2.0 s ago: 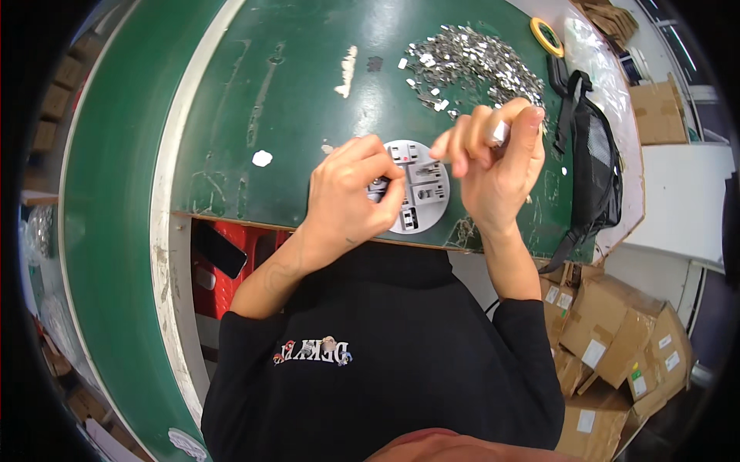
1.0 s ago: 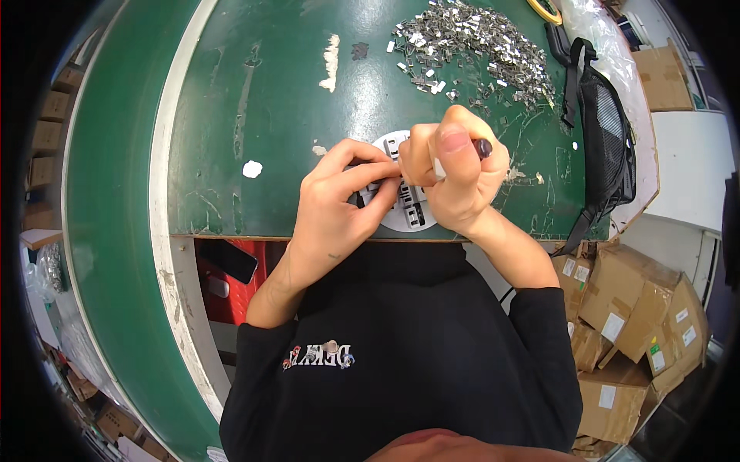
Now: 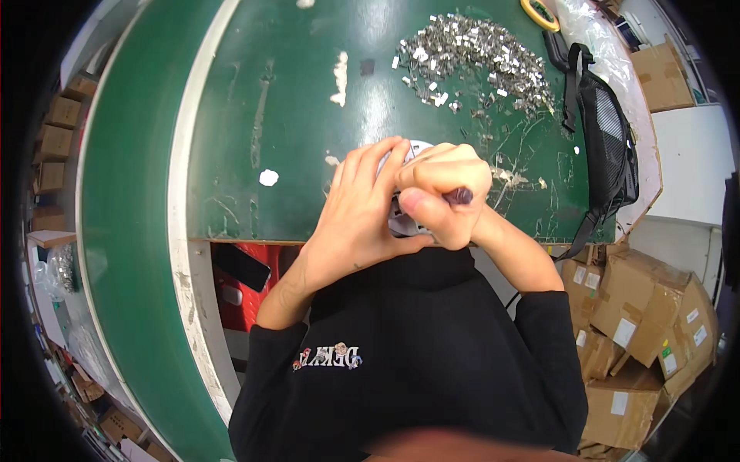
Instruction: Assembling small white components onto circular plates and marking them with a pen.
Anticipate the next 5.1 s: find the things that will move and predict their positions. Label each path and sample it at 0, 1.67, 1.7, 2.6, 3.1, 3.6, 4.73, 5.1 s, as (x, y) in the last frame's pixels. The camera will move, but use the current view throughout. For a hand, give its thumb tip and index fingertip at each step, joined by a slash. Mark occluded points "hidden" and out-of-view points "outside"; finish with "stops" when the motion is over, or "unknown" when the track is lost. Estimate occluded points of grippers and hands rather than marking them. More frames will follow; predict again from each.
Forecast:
round white socket plate: (407, 191) (116, 149) stops
round white socket plate: hidden outside outside outside outside (302, 102) (432, 221) (421, 220)
round white socket plate: hidden outside outside outside (283, 5) (298, 121) (291, 119) (291, 119)
purple-handled screwdriver: (458, 196) (571, 179) (573, 180) (514, 175) (579, 142) (503, 143) (487, 209) (478, 209)
left hand: (416, 232)/(410, 147) (269, 142)/(240, 112) (264, 136)/(237, 106) outside (240, 93)/(257, 72) (287, 165)/(267, 79) (407, 199)/(408, 192) (409, 198)/(412, 189)
right hand: (409, 189)/(444, 203) (535, 165)/(547, 200) (538, 162)/(549, 197) (546, 141)/(548, 165) (549, 129)/(560, 161) (490, 145)/(491, 138) (451, 207)/(452, 196) (442, 217)/(439, 211)

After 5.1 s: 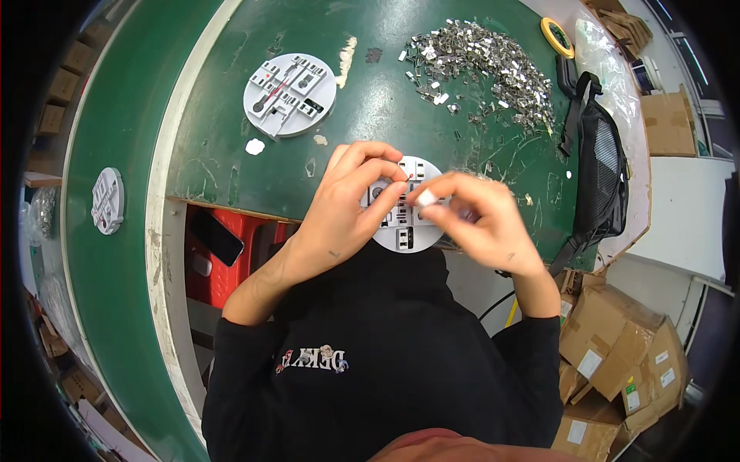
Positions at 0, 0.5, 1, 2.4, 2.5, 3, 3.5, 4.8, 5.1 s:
round white socket plate: (405, 204) (403, 202) (404, 201) (401, 196) (402, 193) (400, 197) (404, 197) (406, 179) (406, 179)
purple-handled screwdriver: (465, 211) (470, 168) (469, 164) (429, 219) (426, 219) (519, 147) (509, 170) (473, 205) (483, 209)
right hand: (427, 215)/(424, 208) (437, 176)/(436, 175) (439, 178)/(440, 177) (428, 208)/(424, 197) (428, 206)/(427, 198) (471, 127)/(484, 171) (467, 156)/(478, 191) (420, 220)/(424, 208) (427, 229)/(432, 215)

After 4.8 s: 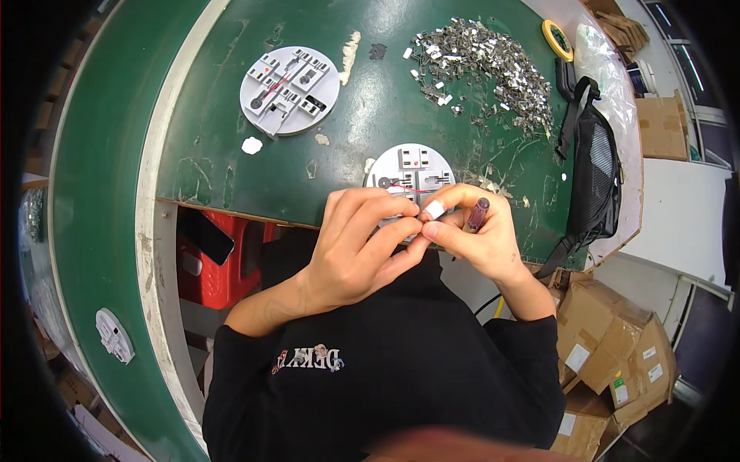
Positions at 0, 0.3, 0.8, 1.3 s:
left hand: (408, 231)/(418, 227) (413, 239)/(420, 231) (407, 200)/(414, 189) (407, 198)/(413, 190)
right hand: (424, 230)/(428, 218) (430, 238)/(436, 226) (440, 204)/(447, 201) (438, 203)/(444, 201)

